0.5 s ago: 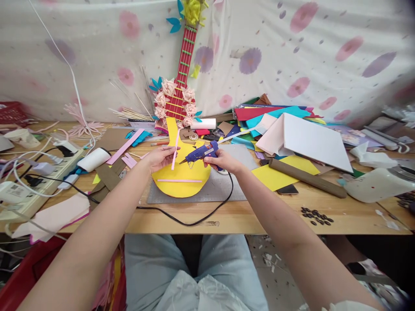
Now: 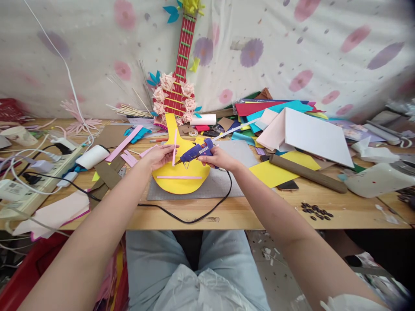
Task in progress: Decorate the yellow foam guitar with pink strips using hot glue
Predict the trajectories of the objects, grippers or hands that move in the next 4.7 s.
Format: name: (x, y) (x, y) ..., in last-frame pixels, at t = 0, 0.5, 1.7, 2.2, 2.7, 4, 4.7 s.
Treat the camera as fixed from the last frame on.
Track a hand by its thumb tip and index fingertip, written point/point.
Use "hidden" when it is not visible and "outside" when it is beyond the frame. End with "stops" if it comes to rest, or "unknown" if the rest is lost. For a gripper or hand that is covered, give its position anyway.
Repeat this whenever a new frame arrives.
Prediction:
blue hot glue gun: (197, 151) (197, 151) (199, 147) (198, 149) (200, 145) (202, 141) (203, 140)
thin pink strip: (175, 147) (175, 147) (178, 151) (178, 152) (178, 153) (175, 157) (174, 158)
left hand: (175, 147)/(178, 145) (175, 147)/(178, 146) (177, 151)/(181, 150) (177, 152)/(182, 151) (179, 151)/(181, 152) (178, 154)/(181, 155) (177, 155)/(181, 156)
right hand: (197, 158)/(204, 162) (196, 159)/(204, 160) (197, 154)/(206, 155) (197, 157)/(205, 158) (198, 153)/(205, 154) (200, 149)/(205, 150) (202, 148)/(205, 149)

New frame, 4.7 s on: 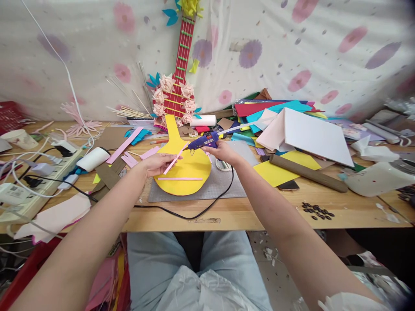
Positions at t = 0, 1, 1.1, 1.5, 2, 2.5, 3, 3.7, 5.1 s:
blue hot glue gun: (204, 141) (206, 140) (207, 139) (210, 138) (209, 139) (205, 144) (234, 133) (242, 146) (249, 152)
thin pink strip: (175, 159) (174, 161) (174, 160) (175, 160) (175, 161) (174, 163) (174, 158) (186, 158) (180, 165)
left hand: (178, 156)/(182, 157) (176, 159)/(180, 160) (176, 159)/(180, 160) (177, 160)/(181, 161) (178, 160)/(181, 160) (178, 160)/(182, 160) (177, 156)/(179, 157) (178, 160)/(180, 159) (156, 166)/(155, 165)
right hand: (202, 149)/(206, 149) (205, 146)/(207, 146) (206, 146)/(209, 146) (208, 144)/(213, 150) (206, 145)/(209, 146) (203, 150)/(206, 151) (228, 138)/(228, 142) (232, 157)/(243, 156) (203, 164)/(203, 166)

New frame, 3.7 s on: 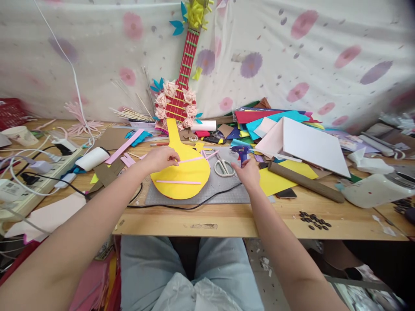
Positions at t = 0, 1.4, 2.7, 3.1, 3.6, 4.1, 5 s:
blue hot glue gun: (241, 152) (248, 159) stops
yellow foam guitar: (181, 173) (181, 173) (181, 173) (181, 173) (181, 173) (181, 173) (179, 162)
thin pink strip: (185, 162) (179, 168) (179, 172) (179, 171) (178, 171) (180, 171) (181, 168)
left hand: (177, 163)/(180, 163) (155, 168)/(154, 168) (156, 172)/(155, 172) (156, 172)/(155, 173) (156, 173)/(155, 173) (155, 172)/(154, 172) (160, 169)/(153, 152)
right hand: (231, 162)/(241, 162) (202, 169)/(202, 170) (201, 168)/(201, 169) (201, 168)/(201, 169) (200, 168)/(201, 170) (205, 163)/(204, 162) (204, 165)/(207, 151)

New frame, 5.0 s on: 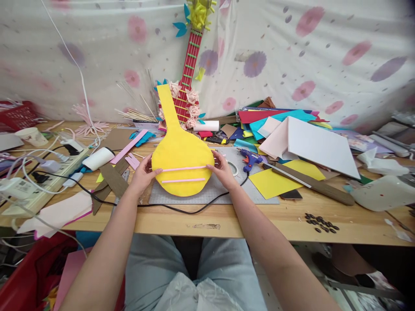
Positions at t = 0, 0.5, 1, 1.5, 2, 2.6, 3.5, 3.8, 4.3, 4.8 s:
yellow foam guitar: (182, 162) (182, 161) (182, 162) (183, 163) (183, 164) (183, 166) (181, 168) stops
left hand: (163, 169)/(157, 152) (163, 170)/(157, 154) (163, 173)/(158, 153) (163, 173)/(158, 154) (164, 173)/(160, 156) (164, 173)/(160, 158) (164, 176)/(157, 162) (163, 176)/(159, 162) (167, 183)/(163, 159) (160, 173)/(159, 165)
right hand: (207, 165)/(210, 151) (205, 165)/(210, 151) (205, 170)/(210, 151) (206, 165)/(211, 152) (205, 165)/(210, 152) (206, 165)/(209, 153) (205, 166)/(206, 154) (202, 183)/(205, 154) (201, 181)/(205, 155) (204, 173)/(206, 153)

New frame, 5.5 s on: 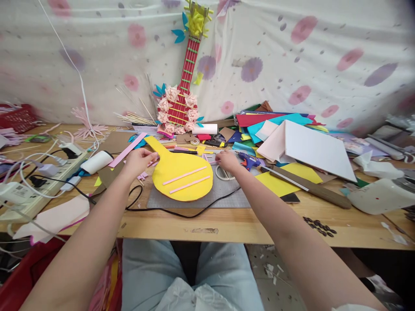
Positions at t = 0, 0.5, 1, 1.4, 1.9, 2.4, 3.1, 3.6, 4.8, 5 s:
blue hot glue gun: (249, 162) (249, 162) (249, 162) (249, 162) (249, 162) (249, 162) (249, 162) (249, 161) (210, 142) (208, 142)
thin pink strip: (209, 157) (179, 164) (185, 164) (181, 167) (183, 167) (182, 168) (183, 168) (188, 166) (177, 153) (176, 150)
left hand: (157, 154)/(154, 159) (165, 147)/(165, 150) (179, 164)/(179, 163) (179, 166)/(179, 167) (181, 166)/(182, 167) (180, 166)/(181, 167) (180, 166)/(182, 167) (183, 167)/(184, 167) (180, 150)/(181, 150) (178, 146)/(180, 148)
right hand: (220, 160)/(217, 161) (196, 164)/(194, 164) (200, 155)/(198, 158) (201, 163)/(202, 164) (202, 164)/(203, 165) (208, 158)/(204, 158) (202, 163)/(203, 161) (244, 163)/(254, 160) (204, 146)/(206, 151) (204, 147)/(207, 153)

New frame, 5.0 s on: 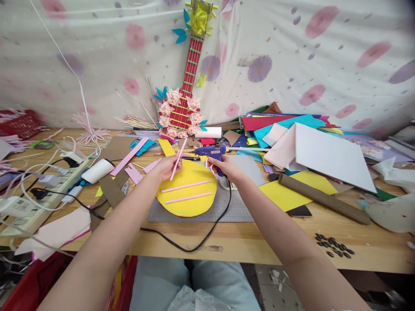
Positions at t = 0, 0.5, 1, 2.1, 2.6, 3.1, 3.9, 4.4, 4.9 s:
blue hot glue gun: (212, 152) (211, 154) (203, 165) (202, 168) (203, 164) (202, 163) (205, 157) (206, 155) (209, 153)
thin pink strip: (178, 159) (180, 166) (180, 162) (180, 161) (181, 162) (182, 164) (181, 166) (179, 170) (178, 172)
left hand: (180, 155)/(182, 156) (183, 161)/(184, 163) (182, 158)/(183, 158) (181, 157)/(185, 156) (181, 158)/(186, 157) (183, 159)/(187, 157) (184, 162)/(187, 161) (184, 165)/(186, 164) (182, 167)/(185, 167)
right hand: (208, 157)/(211, 163) (207, 157)/(211, 164) (203, 170)/(209, 177) (202, 173)/(210, 178) (203, 170)/(211, 174) (203, 168)/(210, 173) (203, 163)/(209, 167) (204, 161)/(209, 163) (206, 158)/(212, 164)

